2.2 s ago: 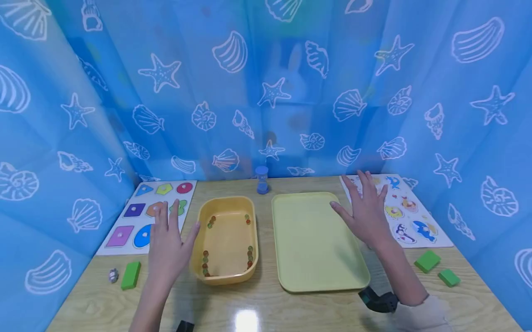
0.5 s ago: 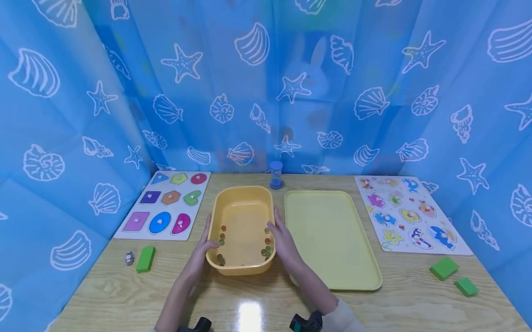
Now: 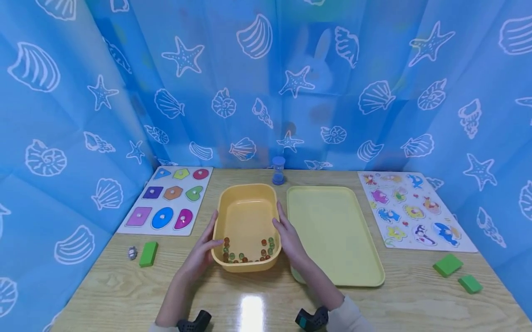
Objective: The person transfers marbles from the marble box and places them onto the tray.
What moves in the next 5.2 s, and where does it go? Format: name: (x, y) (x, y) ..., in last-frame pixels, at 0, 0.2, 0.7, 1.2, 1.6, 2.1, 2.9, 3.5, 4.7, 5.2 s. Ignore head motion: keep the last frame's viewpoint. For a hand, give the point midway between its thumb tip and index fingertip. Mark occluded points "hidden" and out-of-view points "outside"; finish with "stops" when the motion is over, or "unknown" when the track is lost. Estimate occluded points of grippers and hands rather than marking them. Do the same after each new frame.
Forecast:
orange plastic marble box: (247, 227) (248, 227) (248, 229) (249, 229) (247, 230) (247, 228) (250, 228) (252, 230) (256, 233) (256, 233)
right hand: (281, 207) (281, 208) (281, 208) (281, 209) (280, 211) (279, 211) (283, 211) (274, 195) (284, 218) (285, 212)

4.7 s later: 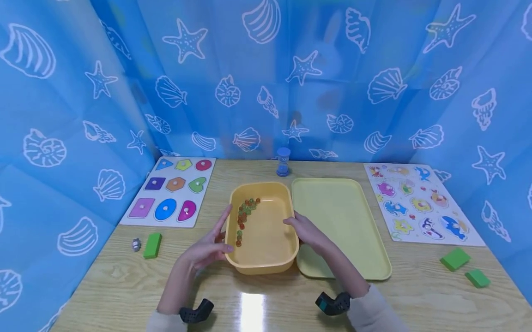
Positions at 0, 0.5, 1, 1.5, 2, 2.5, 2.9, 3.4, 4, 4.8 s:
green glass marble: hidden hidden hidden hidden hidden hidden (264, 193) (318, 204) (299, 227) (299, 227)
right hand: (289, 211) (290, 206) (293, 191) (254, 207) (249, 216) (250, 215) (277, 192) (319, 200) (245, 213) (270, 196)

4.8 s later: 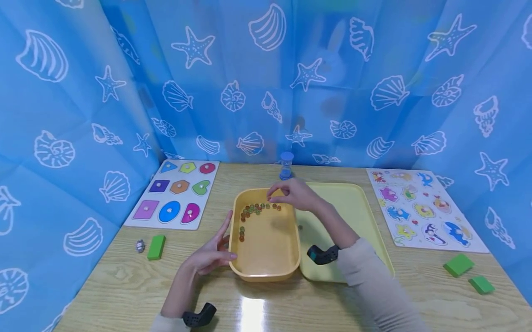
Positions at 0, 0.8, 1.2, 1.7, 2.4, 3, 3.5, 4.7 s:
red glass marble: (269, 199) (297, 221) (312, 233) (312, 233) (312, 233) (312, 233) hidden hidden
green glass marble: hidden hidden hidden hidden (277, 196) (339, 214) (394, 264) (394, 264)
right hand: (274, 199) (294, 202) (251, 216) (247, 225) (280, 195) (337, 209) (269, 199) (279, 186)

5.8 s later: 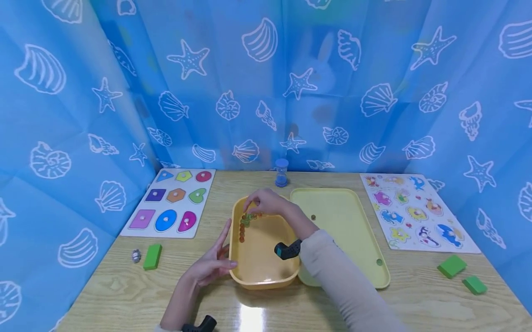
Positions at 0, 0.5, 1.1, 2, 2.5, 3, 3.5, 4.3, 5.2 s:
green glass marble: hidden hidden (306, 200) (327, 222) (327, 222) hidden hidden hidden hidden
green glass marble: hidden hidden hidden hidden hidden (265, 201) (326, 217) hidden hidden
right hand: (252, 210) (251, 221) (308, 199) (257, 204) (251, 222) (270, 201) (326, 214) (248, 215) (272, 203)

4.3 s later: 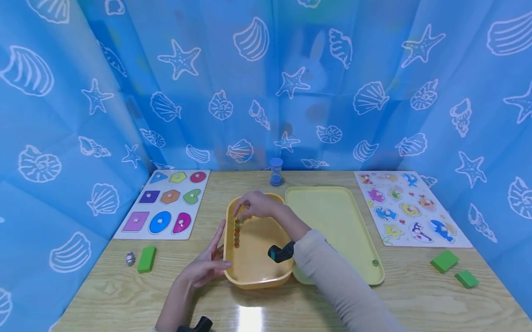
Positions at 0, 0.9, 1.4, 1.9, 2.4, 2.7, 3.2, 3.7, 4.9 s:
red glass marble: hidden (262, 203) (317, 215) hidden hidden hidden hidden hidden hidden
green glass marble: hidden hidden hidden hidden hidden hidden (275, 197) (321, 216) hidden
right hand: (242, 215) (267, 202) (318, 212) (265, 199) (242, 223) (243, 225) (279, 197) (322, 212) (243, 226)

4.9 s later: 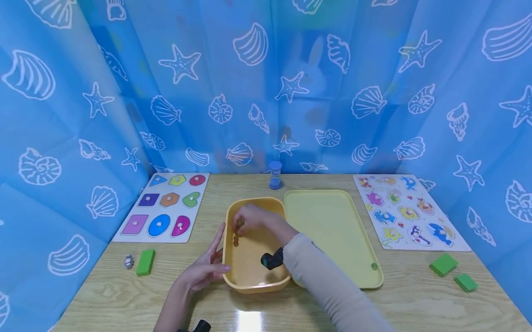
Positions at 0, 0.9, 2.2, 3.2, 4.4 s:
red glass marble: hidden (327, 220) (369, 254) stops
red glass marble: hidden hidden (238, 227) (323, 216) hidden
right hand: (242, 229) (325, 216) (245, 223) (322, 208) (249, 216)

